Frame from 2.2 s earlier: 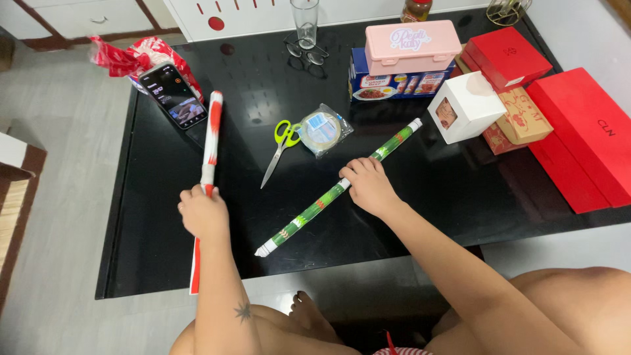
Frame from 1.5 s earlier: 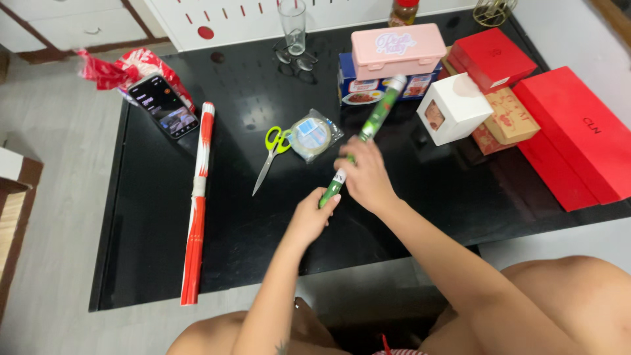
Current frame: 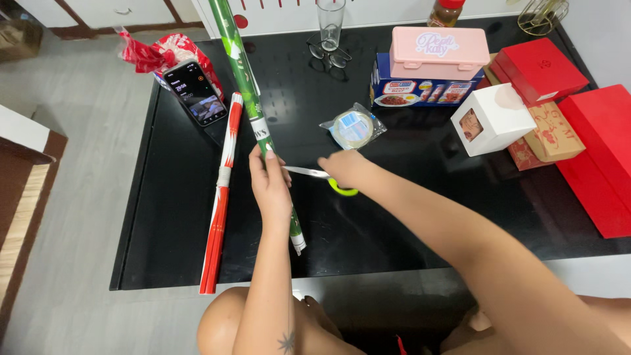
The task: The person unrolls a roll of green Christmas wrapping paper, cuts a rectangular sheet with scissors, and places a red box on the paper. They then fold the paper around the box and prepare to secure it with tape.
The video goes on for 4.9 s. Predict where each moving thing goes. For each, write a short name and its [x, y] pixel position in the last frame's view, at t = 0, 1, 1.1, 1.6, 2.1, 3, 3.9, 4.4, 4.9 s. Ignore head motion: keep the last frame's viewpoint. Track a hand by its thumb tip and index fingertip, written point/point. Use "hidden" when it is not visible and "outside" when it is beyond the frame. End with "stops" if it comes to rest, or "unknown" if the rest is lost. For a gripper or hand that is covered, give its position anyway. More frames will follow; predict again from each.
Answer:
green Christmas wrapping paper roll: [260, 130] [313, 147] [319, 143] [323, 147] [323, 145] [316, 147] [311, 150] [291, 168] [289, 159]
scissors with lime green handles: [327, 177] [341, 179] stops
white paper label band: [259, 128] [313, 146] [319, 143] [323, 147] [323, 146] [316, 149] [324, 144] [316, 104] [293, 138]
white paper end wrap: hidden [290, 1] hidden hidden hidden [306, 9] [281, 19] [240, 53] [235, 45]
white paper end wrap: [299, 244] [334, 269] [333, 268] [343, 273] [336, 273] [326, 270] [340, 272] [339, 276] [336, 263]
left hand: [271, 153]/[271, 140] [312, 160]/[319, 146] [315, 161]/[325, 146] [320, 161]/[332, 145] [319, 160]/[333, 146] [315, 159]/[321, 151] [306, 158]/[312, 147] [302, 161]/[292, 156] [296, 163]/[293, 153]
right hand: [334, 178]/[327, 165] [342, 163]/[338, 153] [336, 155]/[333, 143] [329, 149]/[329, 140] [331, 153]/[334, 145] [331, 147]/[323, 150] [332, 142]/[327, 146] [326, 109]/[323, 115] [295, 129]/[294, 121]

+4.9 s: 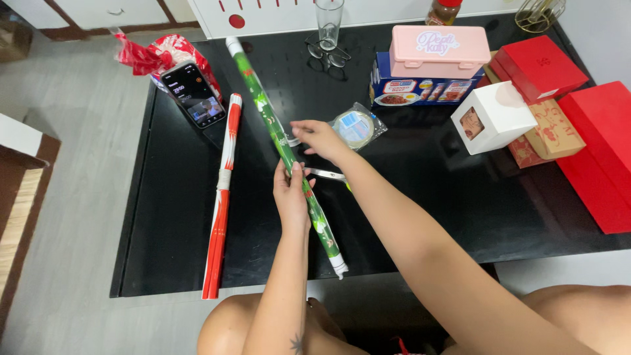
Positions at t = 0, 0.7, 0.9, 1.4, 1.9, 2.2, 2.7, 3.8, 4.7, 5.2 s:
green Christmas wrapping paper roll: [290, 161] [306, 156] [312, 156] [313, 195] [267, 178] [294, 180] [294, 176] [185, 218] [187, 203] [216, 196]
white paper end wrap: [234, 45] [287, 21] [409, 48] [397, 91] [387, 101] [408, 103] [411, 110] [287, 127] [306, 118] [303, 93]
white paper end wrap: [338, 265] [322, 276] [223, 257] [219, 305] [147, 258] [185, 257] [178, 240] [65, 328] [57, 298] [122, 303]
left hand: [297, 164]/[293, 155] [323, 159]/[311, 152] [319, 164]/[302, 150] [328, 202]/[309, 202] [278, 177]/[274, 167] [308, 179]/[294, 178] [302, 180]/[292, 177] [208, 207]/[199, 204] [212, 197]/[201, 188] [218, 192]/[218, 194]
right hand: [295, 130]/[293, 122] [317, 119]/[312, 106] [397, 57]/[372, 52] [412, 76]/[396, 86] [399, 92]/[386, 95] [424, 89]/[413, 98] [428, 98]/[422, 95] [293, 121]/[291, 123] [314, 114]/[310, 114] [318, 100]/[314, 103]

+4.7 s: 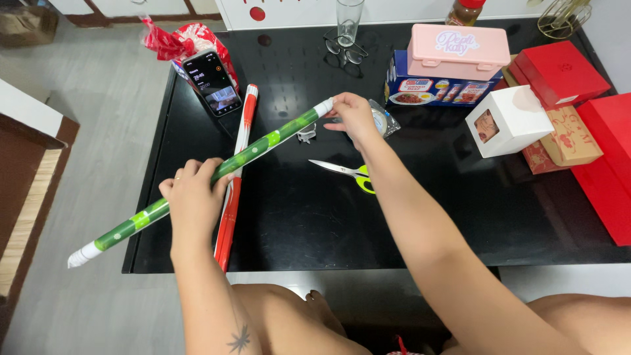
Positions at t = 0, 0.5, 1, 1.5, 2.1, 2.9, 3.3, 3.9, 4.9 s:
green Christmas wrapping paper roll: [207, 178] [236, 172] [240, 164] [241, 173] [239, 174] [225, 183] [247, 186] [244, 184] [245, 180]
white paper end wrap: [324, 106] [326, 80] [299, 53] [315, 79] [315, 84] [297, 89] [310, 99] [318, 104] [326, 105]
white paper end wrap: [83, 255] [143, 264] [173, 281] [167, 266] [163, 261] [148, 287] [177, 286] [160, 269] [156, 258]
left hand: [232, 173]/[222, 164] [238, 169]/[237, 171] [235, 155]/[246, 174] [236, 169]/[248, 184] [233, 170]/[246, 183] [240, 174]/[238, 192] [269, 168]/[266, 171] [270, 162]/[266, 157] [274, 160]/[268, 153]
right hand: [333, 103]/[329, 104] [339, 88]/[335, 91] [312, 110]/[309, 118] [326, 75]/[320, 95] [321, 91]/[319, 100] [317, 111]/[306, 111] [319, 100]/[301, 105] [325, 110]/[311, 109] [336, 107]/[318, 109]

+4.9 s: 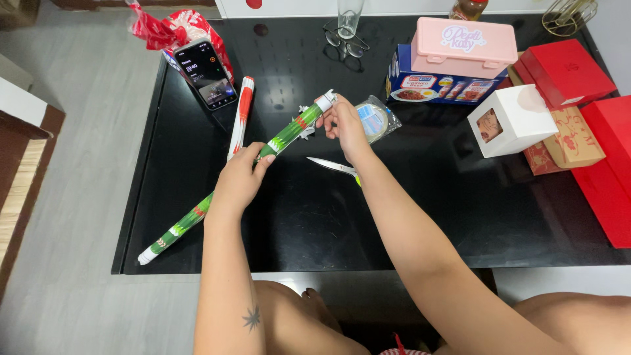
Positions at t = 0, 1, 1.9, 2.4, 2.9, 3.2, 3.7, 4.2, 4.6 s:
green Christmas wrapping paper roll: [241, 176] [471, 156] [477, 164] [367, 132] [246, 97] [345, 43] [480, 61] [501, 74] [416, 92]
white paper end wrap: [326, 100] outside outside [489, 144] [324, 93] stops
white paper end wrap: [147, 256] [352, 200] [391, 174] [360, 231] [334, 276] [429, 239] [585, 178] [607, 177] [566, 169]
left hand: [271, 156]/[265, 148] [549, 153]/[533, 131] [529, 163]/[510, 167] unknown
right hand: [336, 102]/[317, 104] outside/[629, 116] outside [502, 145]/[491, 153] [337, 81]/[336, 75] [434, 165]/[421, 143] [572, 180]/[561, 167] [599, 177]/[589, 164] [550, 172]/[553, 154]

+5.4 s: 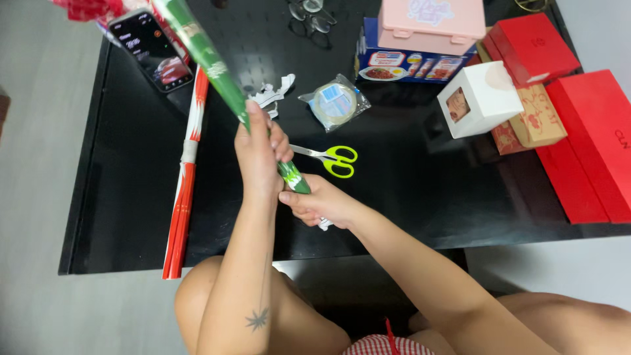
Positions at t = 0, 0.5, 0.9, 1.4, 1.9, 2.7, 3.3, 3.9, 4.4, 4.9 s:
green Christmas wrapping paper roll: [232, 97] [186, 110] [162, 139] [151, 154] [149, 158] [134, 186] [136, 150] [128, 151] [126, 146] [132, 110]
white paper end wrap: [323, 221] [308, 191] [296, 163] [292, 152] [291, 152] [255, 142] [268, 147] [271, 140] [285, 91] [285, 85]
left hand: [249, 104]/[268, 126] [196, 102]/[221, 124] [195, 115]/[220, 150] [175, 129]/[201, 151] [173, 134]/[202, 152] [126, 157]/[165, 171] [173, 130]/[187, 138] [165, 126]/[183, 138] [160, 126]/[172, 134] [176, 108]/[185, 119]
right hand: [286, 195]/[296, 197] [316, 189]/[299, 190] [301, 169]/[304, 172] [302, 154]/[300, 167] [304, 154]/[313, 165] [281, 164]/[292, 180] [274, 158]/[260, 136] [275, 132]/[271, 135] [299, 98]/[298, 87] [256, 127]/[261, 92]

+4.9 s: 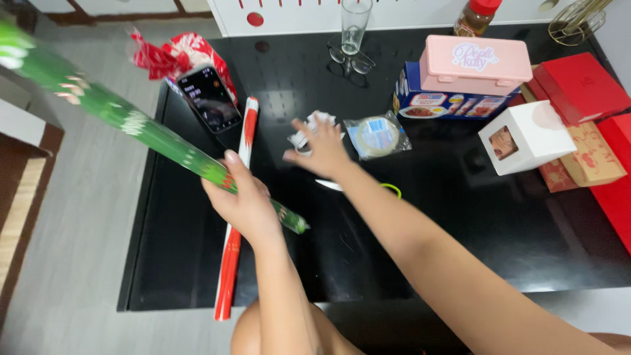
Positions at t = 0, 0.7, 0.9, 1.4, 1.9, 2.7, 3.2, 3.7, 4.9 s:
green Christmas wrapping paper roll: [187, 156] [276, 128] [289, 140] [302, 154] [351, 175] [409, 203] [405, 207] [429, 200] [402, 208]
scissors with lime green handles: [360, 191] [360, 191] [360, 191] [360, 191] [424, 208] [533, 222] stops
tape roll in clear plastic packet: [378, 136] [378, 136] [378, 136] [263, 173] [275, 164] stops
white paper label band: [301, 146] [296, 99] [293, 97] [286, 92] stops
white paper end wrap: [311, 128] [297, 88] [298, 83] stops
white paper end wrap: [320, 120] [298, 79] [303, 71] stops
left hand: [230, 154]/[235, 163] [298, 148]/[295, 160] [306, 155]/[299, 161] [321, 159]/[310, 154] [354, 191]/[364, 194] [411, 214]/[406, 217] [405, 180]/[397, 184] [378, 172]/[356, 163] [383, 195]/[373, 170]
right hand: [289, 159]/[295, 125] [293, 95]/[290, 61] [345, 130]/[327, 101] [276, 189]/[263, 152] [415, 209]/[406, 194] [415, 184]/[403, 187] [432, 186]/[433, 180] [503, 150]/[499, 141] [399, 205]/[398, 180]

